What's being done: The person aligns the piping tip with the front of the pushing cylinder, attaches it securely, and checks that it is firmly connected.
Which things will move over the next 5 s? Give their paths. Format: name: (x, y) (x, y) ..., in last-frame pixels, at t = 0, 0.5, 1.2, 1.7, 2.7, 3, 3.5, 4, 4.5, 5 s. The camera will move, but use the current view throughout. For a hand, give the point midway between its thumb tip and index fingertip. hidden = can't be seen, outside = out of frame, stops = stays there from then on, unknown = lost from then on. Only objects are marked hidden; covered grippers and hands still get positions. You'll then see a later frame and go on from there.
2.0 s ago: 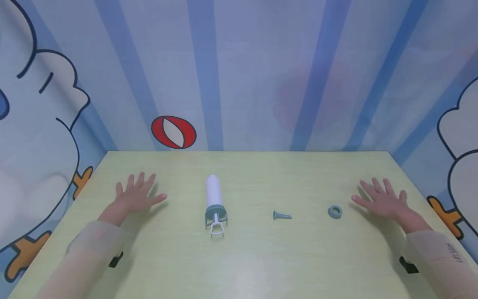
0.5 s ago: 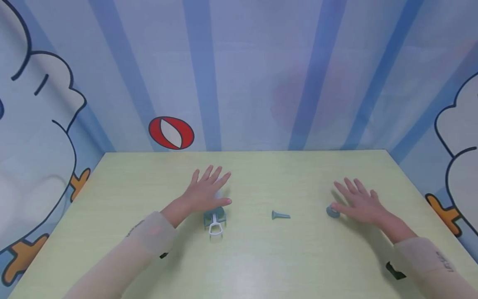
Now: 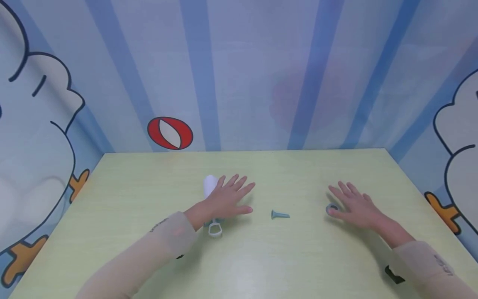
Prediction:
slim teal piping tip: (279, 214) (279, 214) (281, 216) (282, 217) (282, 211) (283, 207) (284, 206) (285, 206) (287, 207) (291, 208)
teal coupler ring: (332, 210) (332, 210) (332, 210) (333, 209) (325, 204) (319, 201) (309, 202) (299, 204) (291, 206) (288, 208)
left hand: (252, 193) (268, 202) (272, 210) (273, 212) (273, 204) (273, 201) (273, 201) (275, 201) stops
right hand: (322, 194) (321, 200) (321, 203) (323, 203) (317, 198) (311, 196) (301, 197) (292, 201) (286, 203) (283, 204)

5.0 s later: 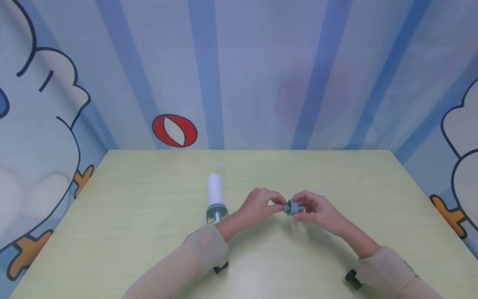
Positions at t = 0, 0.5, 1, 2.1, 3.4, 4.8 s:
white piping cylinder with plunger: (216, 199) (216, 199) (216, 199) (216, 199) (219, 200) (243, 219)
left hand: (282, 202) (281, 203) (280, 204) (252, 193) (228, 184) (252, 210)

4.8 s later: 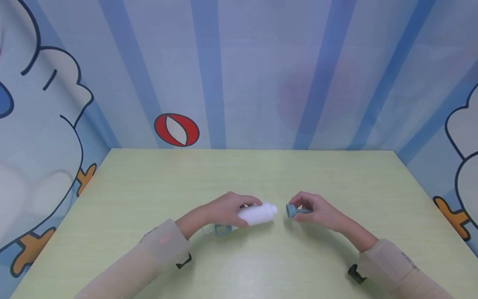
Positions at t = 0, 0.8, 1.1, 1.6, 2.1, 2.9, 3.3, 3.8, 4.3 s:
slim teal piping tip: (301, 211) (296, 215) (294, 216) (293, 215) (293, 215) (292, 215) (292, 215) (293, 213) (293, 211)
teal coupler ring: (291, 210) (286, 215) (284, 216) (283, 215) (283, 215) (282, 215) (282, 215) (283, 213) (283, 211)
right hand: (286, 207) (280, 211) (279, 211) (278, 211) (278, 212) (277, 211) (277, 211) (277, 210) (278, 207)

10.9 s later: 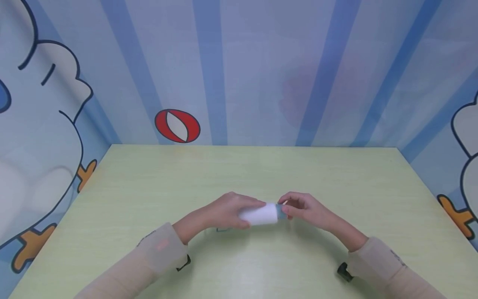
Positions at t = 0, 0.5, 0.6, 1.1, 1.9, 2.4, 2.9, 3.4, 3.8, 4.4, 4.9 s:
white piping cylinder with plunger: (245, 216) (245, 218) (245, 218) (244, 217) (243, 217) (244, 217) (245, 219) (245, 219) (247, 218) (249, 210) (256, 191)
slim teal piping tip: hidden (290, 214) (290, 214) (290, 215) (290, 216) (290, 216) (291, 216) (291, 214) (292, 213) (291, 208) (294, 192)
teal coupler ring: (281, 212) (280, 214) (280, 215) (280, 215) (279, 216) (281, 217) (280, 217) (281, 217) (282, 215) (281, 209) (285, 192)
left hand: (256, 210) (256, 211) (256, 211) (256, 211) (256, 212) (256, 212) (256, 213) (257, 212) (258, 211) (258, 206) (263, 189)
right hand: (276, 203) (276, 208) (276, 208) (276, 208) (275, 208) (276, 206) (276, 212) (276, 211) (276, 210) (277, 205) (280, 190)

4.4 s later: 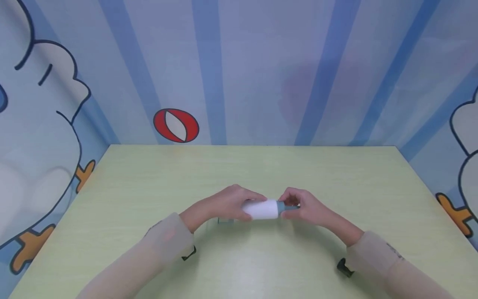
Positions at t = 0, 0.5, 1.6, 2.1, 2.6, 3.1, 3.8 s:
white piping cylinder with plunger: (248, 210) (255, 191) (257, 181) (255, 180) stops
slim teal piping tip: (291, 208) (293, 191) (292, 183) stops
teal coupler ring: (281, 208) (284, 191) (284, 183) stops
left hand: (258, 205) (262, 188) (261, 179) (258, 177) (253, 177) (247, 178) (237, 181)
right hand: (276, 205) (279, 189) (279, 181) (284, 180) (290, 181) (293, 181) (298, 182)

